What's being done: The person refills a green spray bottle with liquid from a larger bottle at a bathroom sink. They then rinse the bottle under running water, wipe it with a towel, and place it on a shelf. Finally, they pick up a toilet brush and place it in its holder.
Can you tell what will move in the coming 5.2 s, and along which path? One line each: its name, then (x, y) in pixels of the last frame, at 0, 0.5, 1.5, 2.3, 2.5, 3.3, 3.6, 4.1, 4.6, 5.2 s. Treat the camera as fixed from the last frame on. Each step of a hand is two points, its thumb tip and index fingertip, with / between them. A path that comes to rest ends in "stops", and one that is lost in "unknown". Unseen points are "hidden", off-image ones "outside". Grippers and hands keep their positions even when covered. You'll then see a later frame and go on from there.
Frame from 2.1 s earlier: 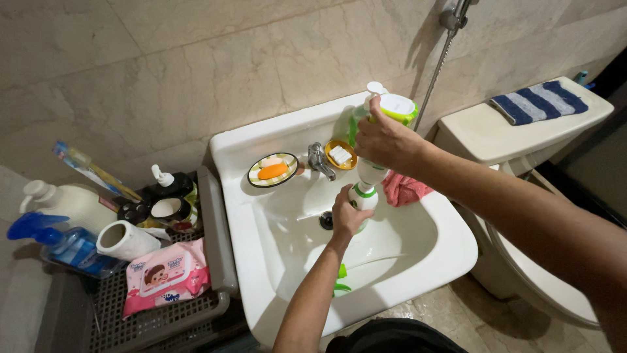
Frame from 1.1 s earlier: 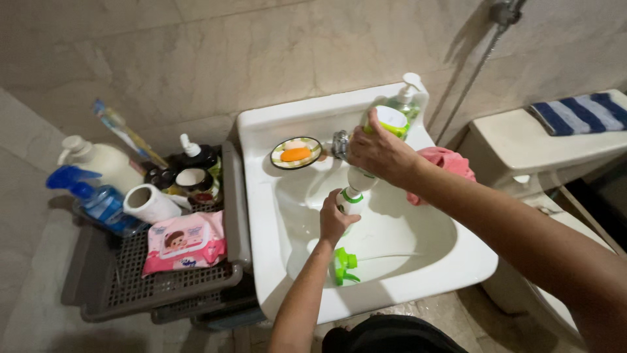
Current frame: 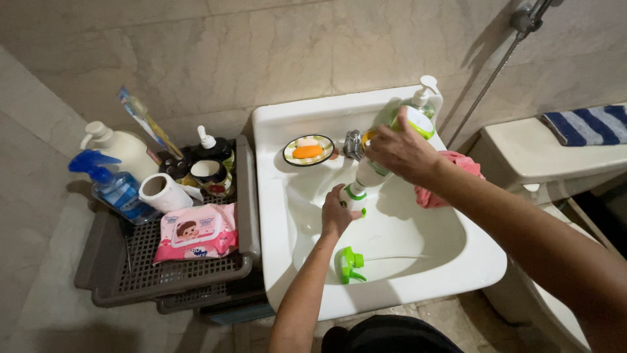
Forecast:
white and green spray bottle: (353, 201) (328, 196) (326, 197) (330, 198) (330, 202) (322, 206) (324, 202) (317, 207) (324, 203) (329, 198)
large white and green refill bottle: (393, 147) (380, 220) (410, 155) (381, 247) (377, 236) stops
green spray trigger head: (351, 265) (351, 265) (351, 265) (351, 265) (351, 265) (351, 265) (351, 265) (347, 268) (362, 268) (372, 273)
small green bottle cap: (363, 211) (363, 211) (363, 211) (363, 211) (363, 211) (365, 204) (381, 215) (372, 210) stops
left hand: (361, 213)/(341, 186) (342, 200)/(316, 185) (342, 202)/(313, 188) (343, 203)/(316, 187) (344, 206)/(317, 190) (337, 212)/(309, 198) (336, 204)/(310, 191) (331, 210)/(302, 194) (337, 208)/(310, 191) (337, 200)/(317, 185)
right hand: (392, 158)/(375, 149) (389, 230)/(381, 208) (394, 179)/(395, 170) (382, 256)/(374, 231) (377, 233)/(380, 232) (364, 211)/(361, 208) (378, 218)/(379, 213) (362, 264)/(362, 265) (373, 271)/(368, 256) (376, 269)/(375, 258)

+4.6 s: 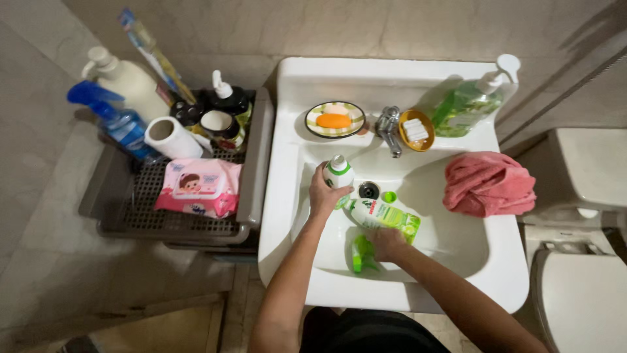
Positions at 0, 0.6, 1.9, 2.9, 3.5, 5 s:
white and green spray bottle: (339, 179) (345, 175) (356, 192) (384, 201) (366, 192) (372, 188)
green spray trigger head: (363, 254) (372, 263) (420, 137) (428, 160) (390, 158) (392, 141)
left hand: (352, 188)/(328, 163) (354, 179)/(336, 157) (358, 207)/(353, 175) (390, 204)/(392, 173) (368, 198)/(372, 163) (373, 194)/(376, 157)
right hand: (374, 256)/(373, 240) (378, 256)/(380, 245) (399, 139)/(429, 105) (409, 170)/(403, 157) (372, 169)/(370, 145) (401, 171)/(389, 149)

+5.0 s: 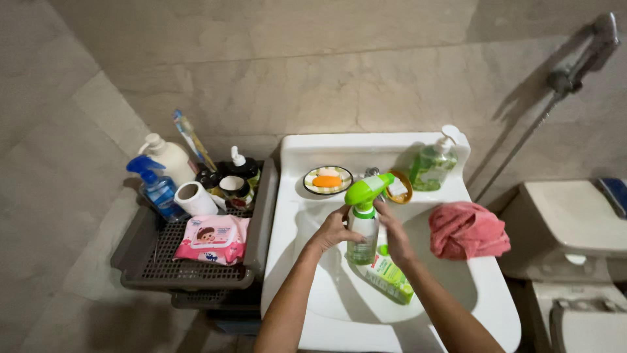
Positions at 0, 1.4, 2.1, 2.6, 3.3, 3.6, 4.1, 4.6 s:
white and green spray bottle: (362, 235) (360, 242) (361, 248) (363, 247) (376, 249) (374, 226) (364, 231) (362, 270)
green spray trigger head: (367, 190) (363, 191) (363, 193) (371, 194) (397, 190) (397, 184) (371, 199) (371, 221)
left hand: (362, 240)/(363, 209) (353, 243)/(365, 212) (353, 242)/(366, 218) (360, 244)/(370, 218) (370, 260)/(385, 244) (389, 254)/(365, 226) (382, 247)/(358, 222) (357, 262)/(367, 228)
right hand: (383, 218)/(372, 202) (390, 199)/(380, 193) (380, 197)/(372, 187) (375, 213)/(372, 201) (392, 206)/(386, 198) (379, 196)/(384, 188) (357, 212)/(359, 206) (368, 242)/(353, 231)

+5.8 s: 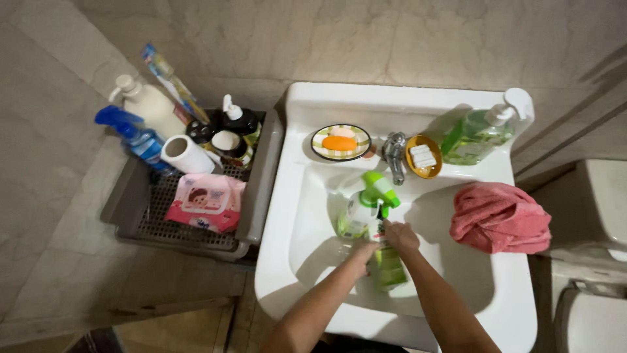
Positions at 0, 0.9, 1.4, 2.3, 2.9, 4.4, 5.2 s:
large white and green refill bottle: (386, 255) (388, 247) (388, 248) (268, 329) outside (166, 316) (168, 297)
small green bottle cap: hidden hidden (417, 210) (271, 338) outside (174, 318) (158, 295)
left hand: (381, 241)/(368, 236) (398, 261)/(382, 210) (396, 260)/(392, 208) (319, 298)/(256, 272) outside (184, 324)/(179, 317) (190, 321)/(201, 321)
right hand: (381, 230)/(386, 228) (423, 207)/(424, 207) (420, 213)/(422, 204) (274, 335)/(266, 305) outside (190, 308)/(193, 303) (181, 319)/(185, 323)

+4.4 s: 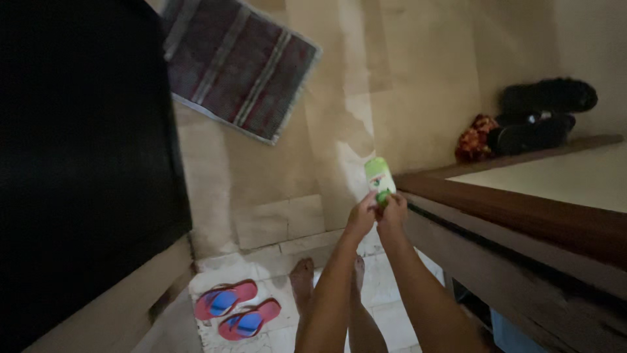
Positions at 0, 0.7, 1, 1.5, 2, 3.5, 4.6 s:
large white and green refill bottle: (379, 179) (399, 163) (399, 163) (399, 163) hidden hidden hidden
small green bottle cap: (384, 198) (412, 160) (412, 160) hidden hidden hidden hidden
left hand: (374, 207)/(376, 191) (391, 226)/(384, 228) (460, 312)/(447, 301) outside outside outside outside
right hand: (389, 197)/(392, 193) (392, 215)/(387, 222) (466, 294)/(454, 308) outside outside outside outside

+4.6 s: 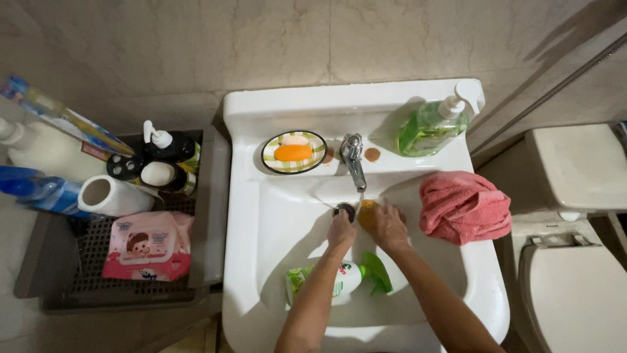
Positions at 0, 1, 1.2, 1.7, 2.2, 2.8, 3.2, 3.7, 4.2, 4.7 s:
white and green spray bottle: (325, 282) (325, 282) (325, 282) (325, 282) (325, 282) (325, 282) (325, 282) (325, 282) (318, 286) (345, 276)
green spray trigger head: (375, 272) (375, 272) (375, 272) (375, 272) (375, 272) (375, 272) (375, 272) (375, 272) (380, 275) (350, 205)
yellow soap dish: (369, 214) (375, 209) (383, 199) (381, 168) (383, 153) (379, 150) (379, 150) (385, 147) stops
white soap bar: hidden hidden hidden (383, 172) (383, 155) (378, 151) (380, 151) (386, 148) stops
left hand: (355, 225)/(348, 218) (365, 202)/(371, 196) (378, 199)/(387, 198) (356, 194)/(358, 200) (357, 184)/(360, 192) (380, 176)/(380, 171) (381, 167)/(379, 165) (362, 186)/(363, 191) (368, 280)/(362, 253) (361, 213)/(340, 191)
right hand: (371, 225)/(379, 209) (376, 216)/(383, 205) (390, 213)/(393, 196) (391, 165)/(396, 165) (386, 166)/(399, 155) (399, 167)/(403, 159) (400, 167)/(403, 147) (397, 185)/(394, 183) (338, 195)/(348, 193) (353, 194)/(359, 194)

